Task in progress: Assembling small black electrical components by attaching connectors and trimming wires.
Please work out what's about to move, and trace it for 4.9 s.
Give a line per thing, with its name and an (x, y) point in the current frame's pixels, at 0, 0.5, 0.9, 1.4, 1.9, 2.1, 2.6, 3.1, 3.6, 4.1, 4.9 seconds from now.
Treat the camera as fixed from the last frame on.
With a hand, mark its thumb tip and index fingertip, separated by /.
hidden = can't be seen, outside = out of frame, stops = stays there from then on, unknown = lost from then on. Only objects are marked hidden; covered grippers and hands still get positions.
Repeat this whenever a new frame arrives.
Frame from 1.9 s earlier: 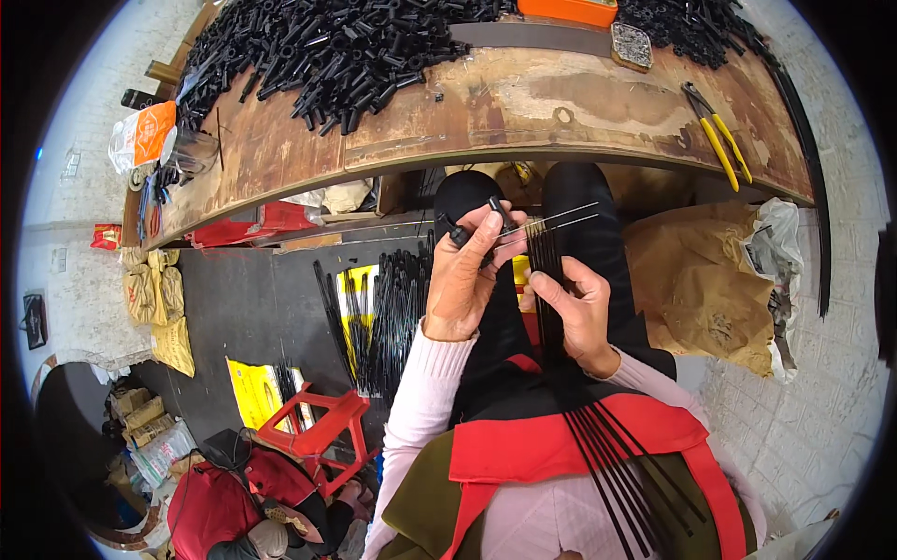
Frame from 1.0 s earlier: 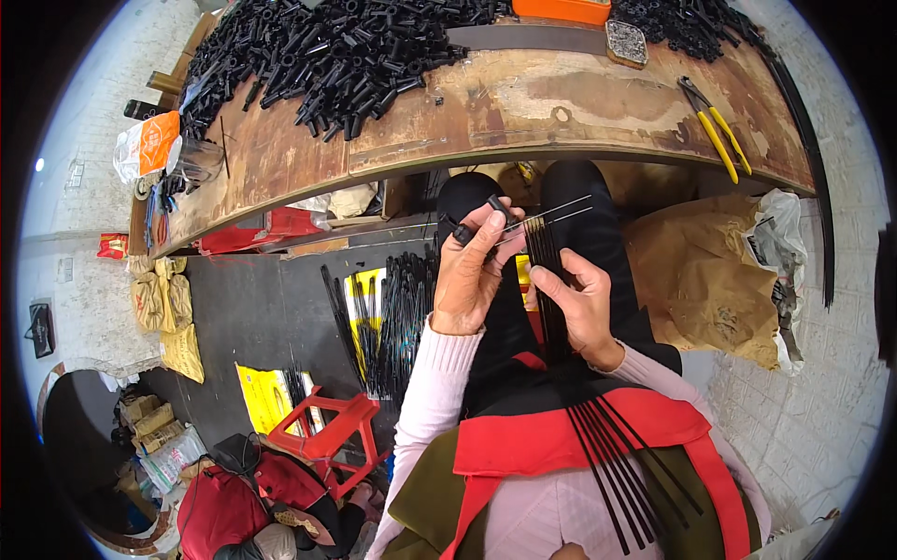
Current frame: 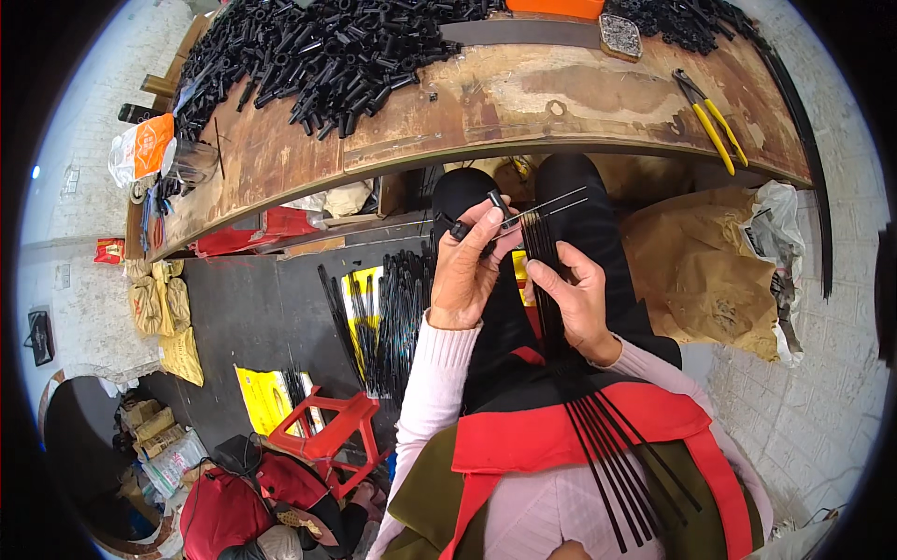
black plastic tubular connector: (458, 228) (460, 229) (460, 229) (460, 250) (464, 252) (466, 254) (475, 253) (488, 173) (502, 175) (502, 183) (507, 186)
thin silver wire: (544, 210) (545, 209) (545, 211) (536, 223) (528, 221) (532, 222) (531, 223) (536, 218) stops
left hand: (490, 215)/(499, 200) (496, 217)/(504, 200) (495, 221)/(504, 205) (510, 245)/(506, 212) (501, 245)/(507, 215) (497, 246)/(502, 214) (492, 239)/(520, 227) (496, 150)/(509, 139) (503, 183)/(506, 164) (501, 190)/(492, 166) (501, 195)/(506, 169)
right hand: (530, 268)/(526, 260) (530, 268)/(527, 261) (529, 269)/(525, 261) (533, 269)/(527, 262) (535, 266)/(525, 261) (533, 270)/(526, 264) (541, 265)/(525, 255) (537, 266)/(518, 253) (538, 261)/(520, 243) (535, 259)/(513, 237) (541, 260)/(517, 236)

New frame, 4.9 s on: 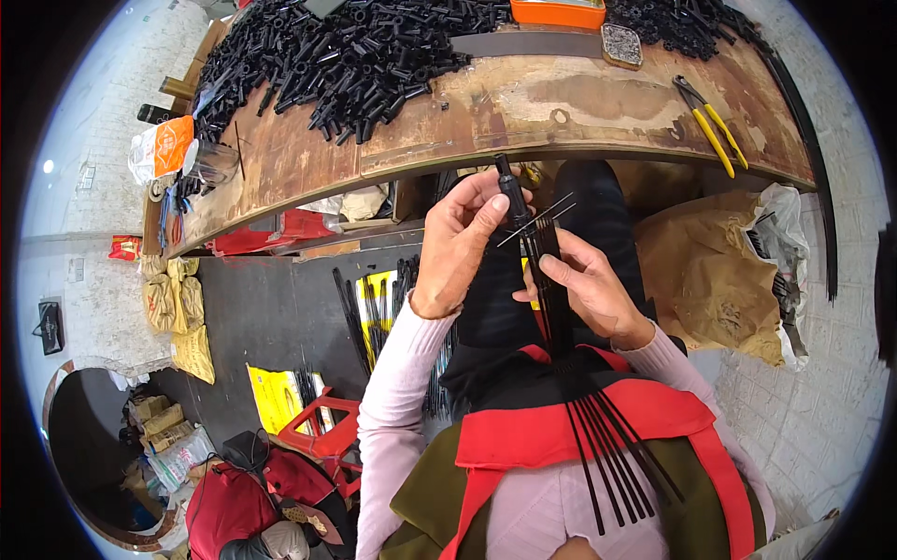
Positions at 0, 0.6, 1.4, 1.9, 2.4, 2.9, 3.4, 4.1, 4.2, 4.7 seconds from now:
bundle of thin black rods: (563, 358) (563, 356) (564, 354) (508, 272) (469, 244) (464, 236) (474, 244) (482, 247) (482, 251) (494, 287)
black plastic tubular connector: (512, 190) (510, 196) (503, 201) (475, 197) (462, 178) (457, 173) (467, 180) (484, 187) (486, 189) (487, 211)
thin silver wire: (540, 220) (539, 220) (536, 220) (522, 219) (504, 202) (496, 191) (505, 196) (520, 210) (522, 213) (526, 226)
left hand: (505, 199)/(511, 175) (497, 210)/(491, 178) (505, 237)/(491, 178) (487, 239)/(475, 214) (469, 215)/(471, 186) (452, 195)/(472, 181) (468, 208)/(483, 185) (487, 211)/(499, 183) (487, 226)/(499, 191) (512, 247)/(517, 181)
right hand: (544, 260)/(522, 238) (542, 259)/(521, 238) (537, 262)/(516, 249) (522, 261)/(505, 229) (505, 242)/(500, 229) (507, 225)/(498, 219) (513, 234)/(508, 228) (526, 249)/(520, 241) (528, 252)/(522, 243) (528, 273)/(521, 258)

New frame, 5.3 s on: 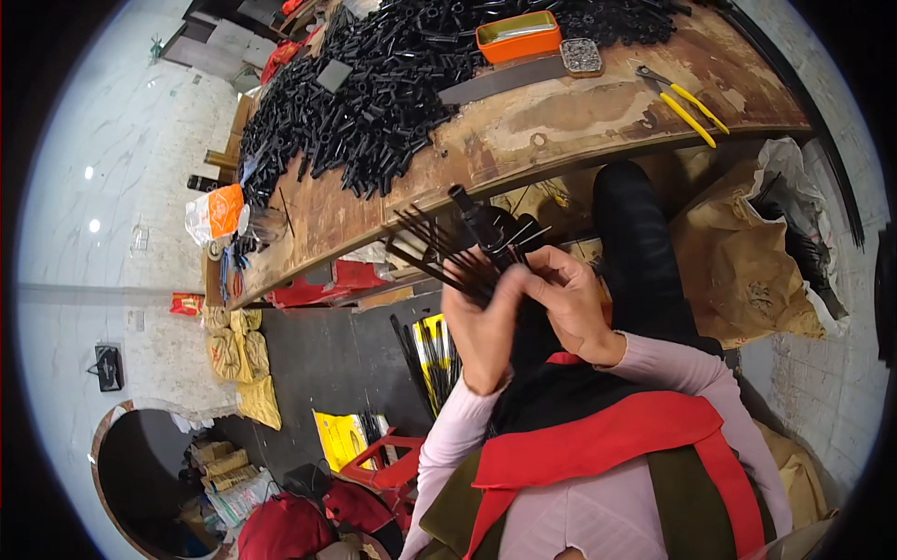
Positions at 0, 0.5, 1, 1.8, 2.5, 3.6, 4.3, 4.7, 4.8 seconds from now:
bundle of thin black rods: (474, 280) (492, 261) (466, 251) (466, 239) (471, 245) (496, 233) (507, 249) (497, 277) (497, 279)
black plastic tubular connector: (478, 221) (497, 205) (465, 206) (472, 189) (474, 203) (508, 212) (513, 243) (490, 244) (490, 245)
thin silver wire: (521, 239) (537, 231) (503, 220) (501, 209) (504, 212) (533, 218) (532, 247) (531, 266) (532, 268)
yellow-handled pliers: (681, 102) (681, 102) (681, 102) (681, 102) (681, 102) (681, 102) (671, 202) (596, 282) (596, 282)
left hand: (508, 265)/(490, 249) (528, 251)/(512, 236) (496, 237)/(485, 223) (501, 223)/(494, 209) (515, 231)/(510, 221) (540, 233)/(551, 236) (546, 256)/(542, 251) (542, 277)/(550, 247) (542, 280)/(552, 251)
right hand: (519, 274)/(517, 262) (519, 201)/(491, 161) (553, 219)/(543, 204) (509, 240)/(511, 230) (521, 242)/(517, 235) (567, 255)/(558, 243) (650, 211)/(641, 223) (617, 296)/(586, 259) (613, 293)/(579, 253)

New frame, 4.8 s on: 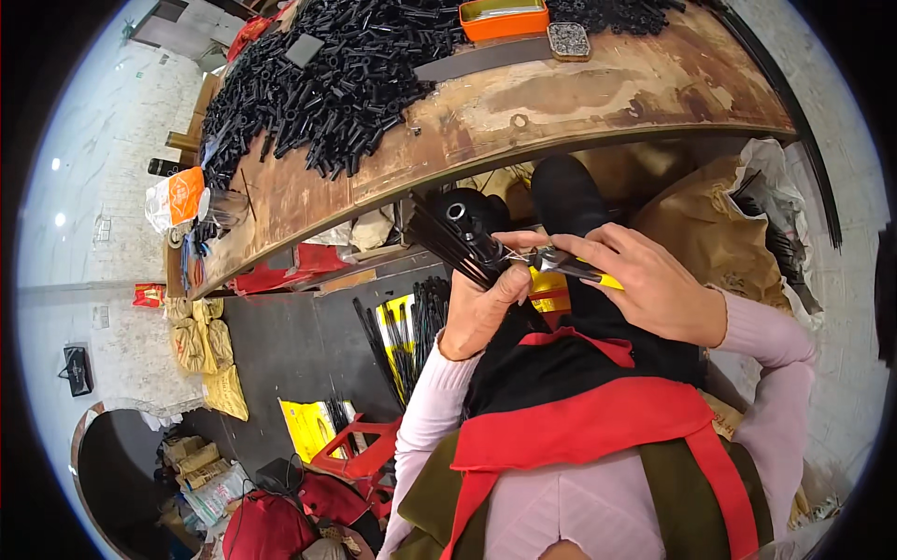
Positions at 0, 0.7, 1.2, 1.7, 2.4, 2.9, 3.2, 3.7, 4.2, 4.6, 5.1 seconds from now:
bundle of thin black rods: (476, 266) (480, 258) (487, 265) (486, 249) (477, 245) (474, 253) (494, 254) (468, 238) (472, 245) (478, 256) (477, 250)
black plastic tubular connector: (469, 230) (474, 216) (495, 227) (491, 215) (478, 207) (481, 220) (505, 216) (473, 203) (477, 209) stops
thin silver wire: (514, 255) (518, 242) (530, 251) hidden hidden hidden hidden (511, 219) (506, 227) hidden hidden
yellow-handled pliers: (580, 270) (576, 240) (583, 249) (589, 245) (566, 213) (575, 267) (600, 258) (584, 225) (568, 200) (565, 195) (581, 233)
left hand: (527, 268)/(534, 236) (530, 261)/(538, 221) (540, 274)/(542, 223) (535, 258)/(544, 215) (522, 241)/(528, 207) (518, 269)/(520, 253) (539, 256)/(534, 248) (506, 237)/(507, 232) (513, 243)/(514, 244) (515, 260)/(519, 252) (514, 245)/(514, 247)
right hand: (597, 282)/(564, 240) (600, 248)/(566, 206) (601, 249)/(572, 215) (618, 285)/(611, 253) (593, 235)/(598, 194) (585, 265)/(611, 302) (588, 238)/(647, 282) (594, 244)/(574, 208) (594, 202)/(547, 166) (587, 180)/(531, 157) (600, 236)/(568, 205)

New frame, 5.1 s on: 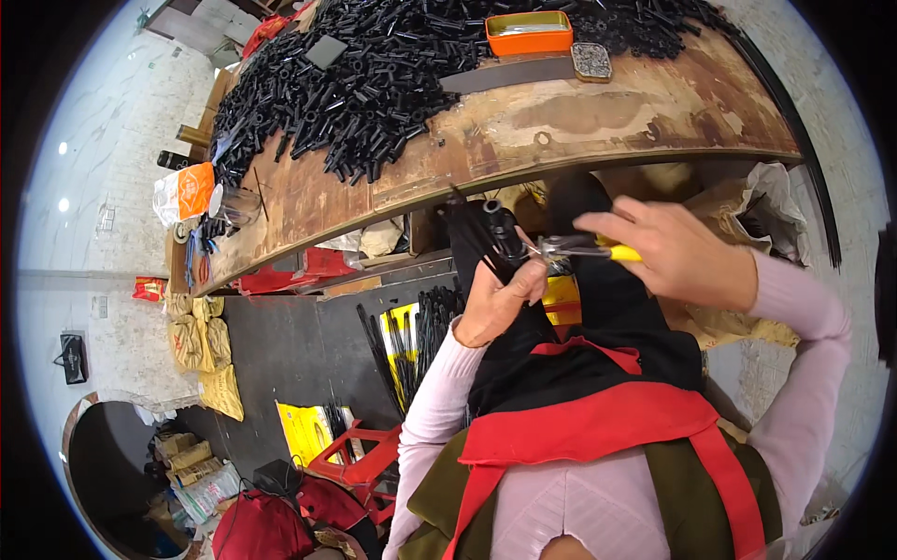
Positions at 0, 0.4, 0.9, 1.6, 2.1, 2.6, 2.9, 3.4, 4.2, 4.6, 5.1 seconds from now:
bundle of thin black rods: (499, 263) (507, 261) (501, 267) (500, 247) (509, 238) (523, 254) (532, 265) (503, 271) (505, 269) (500, 261) (504, 200)
black plastic tubular connector: (502, 227) (515, 224) (510, 229) (503, 208) (520, 198) (529, 209) (538, 226) (517, 239) (522, 243) (517, 242) (505, 175)
yellow-handled pliers: (600, 251) (606, 256) (597, 257) (592, 221) (605, 219) (604, 243) (612, 261) (594, 290) (599, 296) (603, 274) (605, 81)
left hand: (536, 260)/(534, 262) (549, 260)/(546, 257) (544, 264)/(538, 263) (538, 244)/(537, 254) (552, 238)/(555, 208) (562, 241)/(568, 215) (566, 254)/(572, 230) (553, 274)/(550, 262) (542, 288)/(546, 271) (548, 281)/(541, 269) (523, 197)/(546, 193)
right hand: (617, 254)/(588, 223) (615, 275)/(588, 237) (609, 272)/(580, 236) (610, 240)/(606, 198) (617, 237)/(614, 200) (621, 282)/(615, 241) (621, 294)/(620, 248) (595, 301)/(591, 312) (602, 303)/(606, 333) (603, 291)/(627, 313) (610, 86)/(600, 75)

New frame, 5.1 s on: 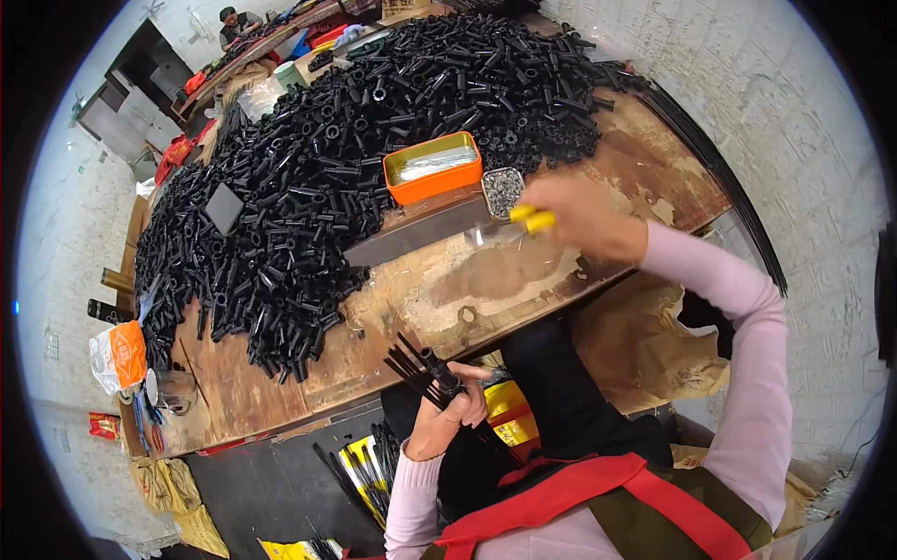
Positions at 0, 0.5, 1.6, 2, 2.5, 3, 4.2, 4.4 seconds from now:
bundle of thin black rods: (446, 399) (459, 407) (469, 470) (474, 463) (442, 466) (450, 476) (443, 472) (442, 472)
black plastic tubular connector: (440, 371) (455, 375) (460, 438) (463, 426) (447, 436) (458, 447) (451, 444) (450, 444)
yellow-handled pliers: (530, 218) (503, 163) (521, 141) (538, 146) (544, 379) (523, 427) stops
left hand: (464, 399)/(486, 374) (484, 402)/(496, 386) (499, 465)/(503, 445) (496, 457)/(502, 429) (444, 472)/(476, 401) (453, 486)/(490, 410) (455, 485)/(481, 410) (455, 484)/(482, 409)
right hand: (535, 223)/(523, 212) (514, 184)/(520, 182) (508, 164)/(508, 168) (514, 179)/(511, 176) (514, 424)/(507, 412) (500, 455)/(489, 453) (495, 455)/(485, 447) (492, 454)/(483, 445)

